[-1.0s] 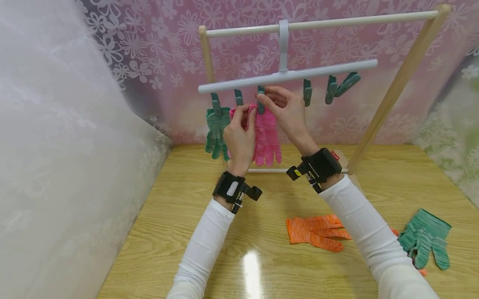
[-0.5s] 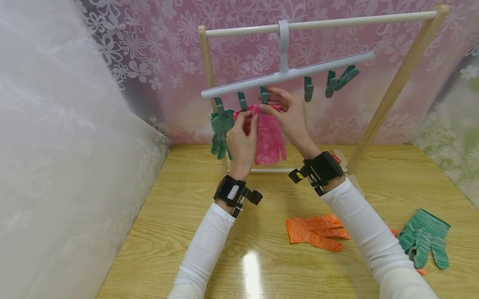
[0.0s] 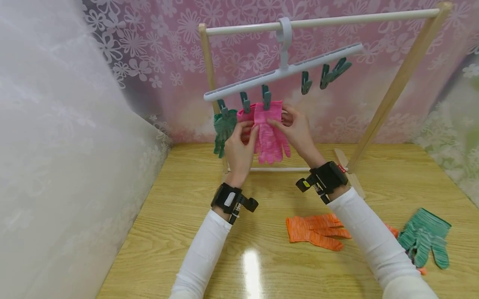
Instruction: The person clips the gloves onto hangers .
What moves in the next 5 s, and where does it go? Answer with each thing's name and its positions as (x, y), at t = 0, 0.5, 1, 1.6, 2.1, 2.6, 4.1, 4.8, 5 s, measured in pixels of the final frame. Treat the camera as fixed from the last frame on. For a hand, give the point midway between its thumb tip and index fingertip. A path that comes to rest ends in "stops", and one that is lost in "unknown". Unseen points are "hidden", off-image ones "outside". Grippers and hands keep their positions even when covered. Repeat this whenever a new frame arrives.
pale blue clip hanger with green pegs: (284, 73) (284, 73) (284, 73) (284, 73) (285, 71) (294, 71) (302, 71) stops
pink knit glove: (270, 131) (273, 129) (280, 117) stops
orange knit glove: (317, 231) (317, 231) (317, 231) (317, 231) (318, 230) (316, 226) (322, 216) (321, 212) (320, 205)
left hand: (259, 126) (255, 137) (296, 113) (307, 84) (312, 76) (322, 79) (329, 82) (327, 84) (326, 85)
right hand: (273, 114) (281, 129) (296, 145) (322, 171) (311, 220) (310, 224) (307, 198) (307, 193) (308, 182)

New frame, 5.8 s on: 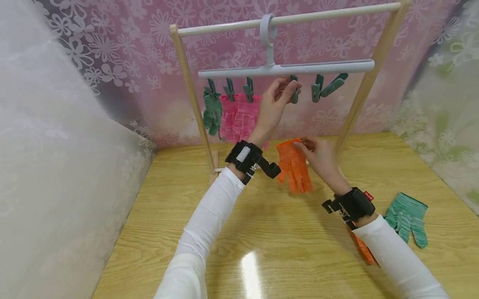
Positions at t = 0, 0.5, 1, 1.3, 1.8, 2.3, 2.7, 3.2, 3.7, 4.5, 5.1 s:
orange knit glove: (294, 164) (297, 139) (297, 133) (299, 130) (307, 128) (307, 128) (302, 128) (275, 115) stops
left hand: (299, 84) (299, 83) (298, 81) (298, 81) (299, 81) (297, 82) (294, 85) (281, 84) (306, 88) (322, 92) (319, 90)
right hand: (297, 142) (303, 117) (304, 108) (304, 105) (305, 99) (304, 100) (307, 111) (324, 106) (325, 96) (329, 96) (333, 103)

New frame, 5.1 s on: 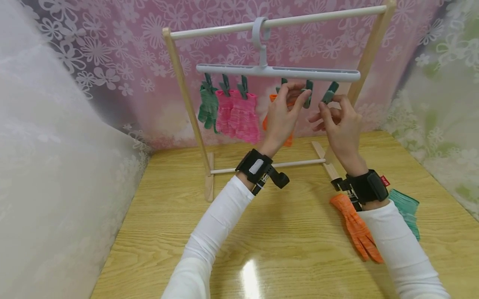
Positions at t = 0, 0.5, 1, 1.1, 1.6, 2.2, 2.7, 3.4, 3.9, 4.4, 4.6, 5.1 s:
orange knit glove: (358, 228) (358, 228) (358, 228) (357, 223) (350, 225) (318, 219) (302, 212) (302, 212) (302, 212) (297, 202) (296, 195) (297, 163)
green knit glove: (405, 211) (405, 211) (405, 211) (405, 211) (387, 209) (356, 207) (337, 203) (332, 205) stops
right hand: (324, 103) (331, 129) (337, 191) (340, 199) (335, 205) (303, 200) (286, 190) (292, 192) (290, 190) (292, 178) (294, 171) (301, 143)

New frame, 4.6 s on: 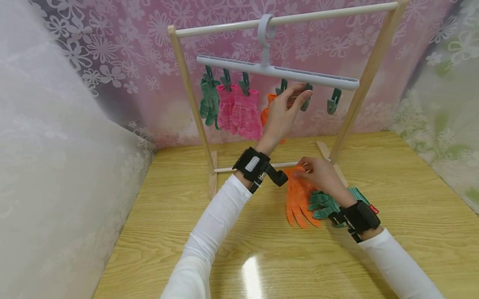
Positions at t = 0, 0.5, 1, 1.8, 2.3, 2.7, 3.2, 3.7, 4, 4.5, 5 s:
orange knit glove: (300, 197) (300, 163) (304, 146) (308, 138) (306, 137) (310, 135) (308, 133) (307, 132) (307, 132) (307, 132) (311, 130)
left hand: (312, 92) (314, 89) (315, 89) (319, 88) (318, 87) (315, 89) (314, 89) (314, 88) (312, 89) (306, 93) (299, 92)
right hand: (298, 171) (306, 143) (311, 122) (315, 113) (316, 110) (318, 105) (315, 105) (316, 104) (315, 118) (312, 148) (316, 158)

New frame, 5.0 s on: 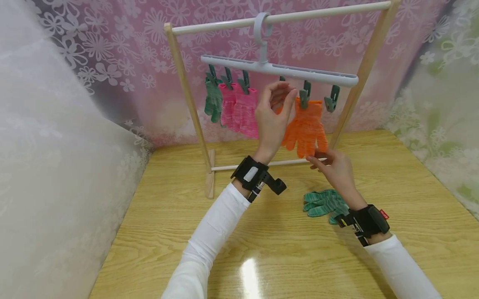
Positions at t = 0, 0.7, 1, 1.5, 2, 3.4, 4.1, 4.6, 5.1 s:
green knit glove: (329, 203) (329, 203) (329, 203) (334, 202) (330, 204) (315, 211) stops
left hand: (295, 90) (334, 102) (333, 102) (334, 97) (332, 97) (328, 102) (330, 99) (329, 101) (327, 103)
right hand: (312, 156) (315, 160) (341, 163) (353, 189) (344, 198) (311, 191) (312, 185) (310, 189) (306, 189)

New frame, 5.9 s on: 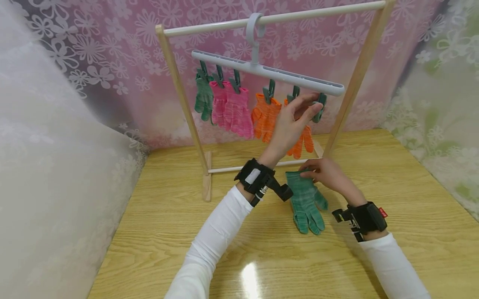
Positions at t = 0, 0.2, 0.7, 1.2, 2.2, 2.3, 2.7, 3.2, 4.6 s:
green knit glove: (306, 200) (306, 197) (307, 177) (313, 155) (317, 148) (316, 148) (313, 145) (313, 142) (315, 139)
left hand: (322, 103) (322, 102) (323, 102) (324, 102) (323, 100) (323, 101) (323, 100) (323, 102) (305, 148)
right hand: (302, 173) (304, 169) (308, 158) (319, 134) (324, 118) (324, 118) (326, 115) (325, 117) (323, 143)

